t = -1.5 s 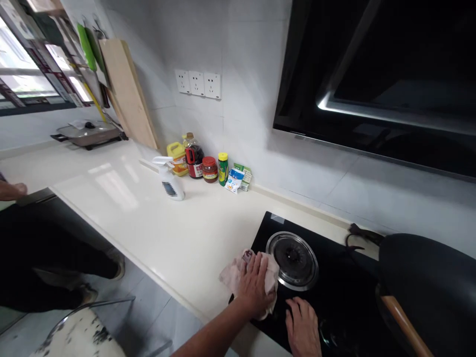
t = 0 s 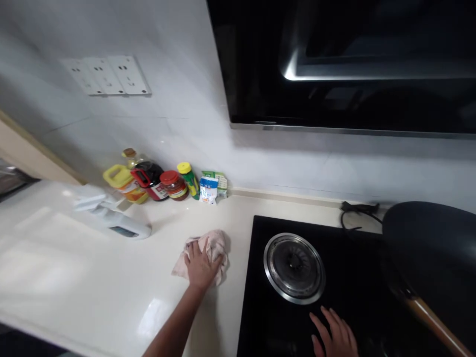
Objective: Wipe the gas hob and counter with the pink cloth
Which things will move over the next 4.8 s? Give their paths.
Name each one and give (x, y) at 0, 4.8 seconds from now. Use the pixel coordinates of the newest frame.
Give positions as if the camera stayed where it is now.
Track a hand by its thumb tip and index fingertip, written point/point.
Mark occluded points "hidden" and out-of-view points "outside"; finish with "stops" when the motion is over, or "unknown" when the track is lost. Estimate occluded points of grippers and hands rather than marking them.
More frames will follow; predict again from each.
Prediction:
pink cloth: (204, 255) (236, 241)
left hand: (220, 255)/(207, 241) (246, 247)/(245, 230)

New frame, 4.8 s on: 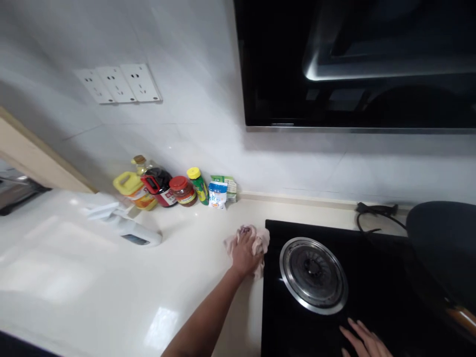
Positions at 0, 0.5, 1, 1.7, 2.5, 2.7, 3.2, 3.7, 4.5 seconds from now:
pink cloth: (248, 247) (194, 299) (229, 276) (271, 247) (318, 336) (345, 332) outside outside (348, 352)
left hand: (259, 253)/(257, 235) (206, 299)/(200, 279) unknown

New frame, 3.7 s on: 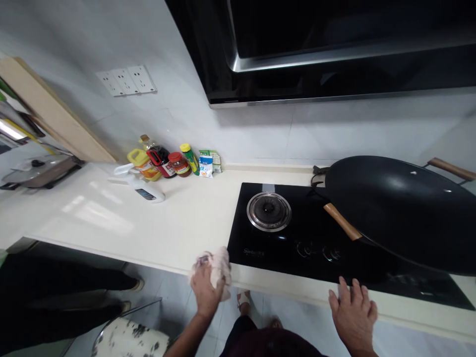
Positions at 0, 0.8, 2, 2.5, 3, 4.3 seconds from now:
pink cloth: (212, 271) (274, 244) (287, 230) (292, 197) (239, 198) (258, 243)
left hand: (220, 276)/(213, 263) (265, 232)/(261, 224) (234, 218)/(236, 211) (234, 220)/(237, 212) (234, 221)/(235, 215) (234, 219)/(236, 217)
right hand: (333, 293)/(342, 277) (331, 289)/(336, 276) (284, 229)/(289, 216) (284, 193)/(292, 184) (229, 205)/(233, 189) (250, 259)/(252, 237)

